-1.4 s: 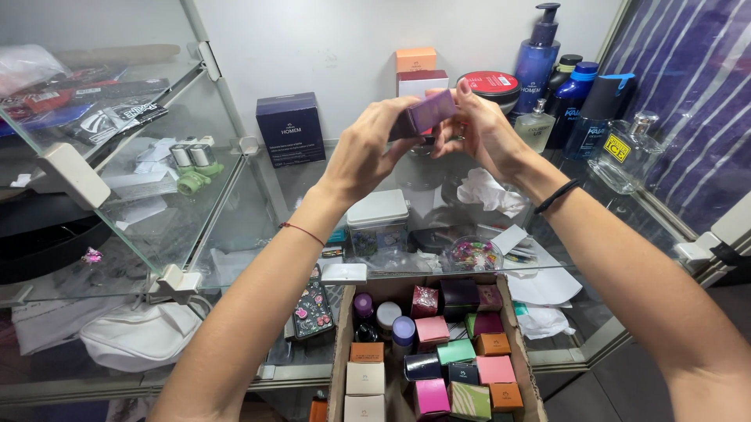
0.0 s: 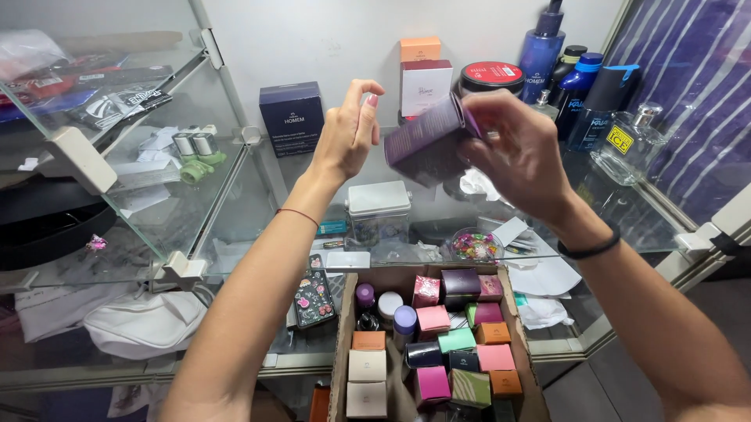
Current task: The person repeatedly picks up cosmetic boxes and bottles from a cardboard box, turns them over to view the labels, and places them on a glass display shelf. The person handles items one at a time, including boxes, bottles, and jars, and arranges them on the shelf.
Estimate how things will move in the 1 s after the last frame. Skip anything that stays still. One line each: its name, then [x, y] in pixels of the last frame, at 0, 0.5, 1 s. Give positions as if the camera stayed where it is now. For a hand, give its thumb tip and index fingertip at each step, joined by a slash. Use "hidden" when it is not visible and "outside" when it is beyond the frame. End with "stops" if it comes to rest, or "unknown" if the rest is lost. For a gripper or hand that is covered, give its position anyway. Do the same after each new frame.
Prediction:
purple cosmetic box: [429, 141] [421, 399] [404, 418]
right hand: [464, 146]/[460, 113] [425, 411]/[421, 381] [418, 411]/[405, 406]

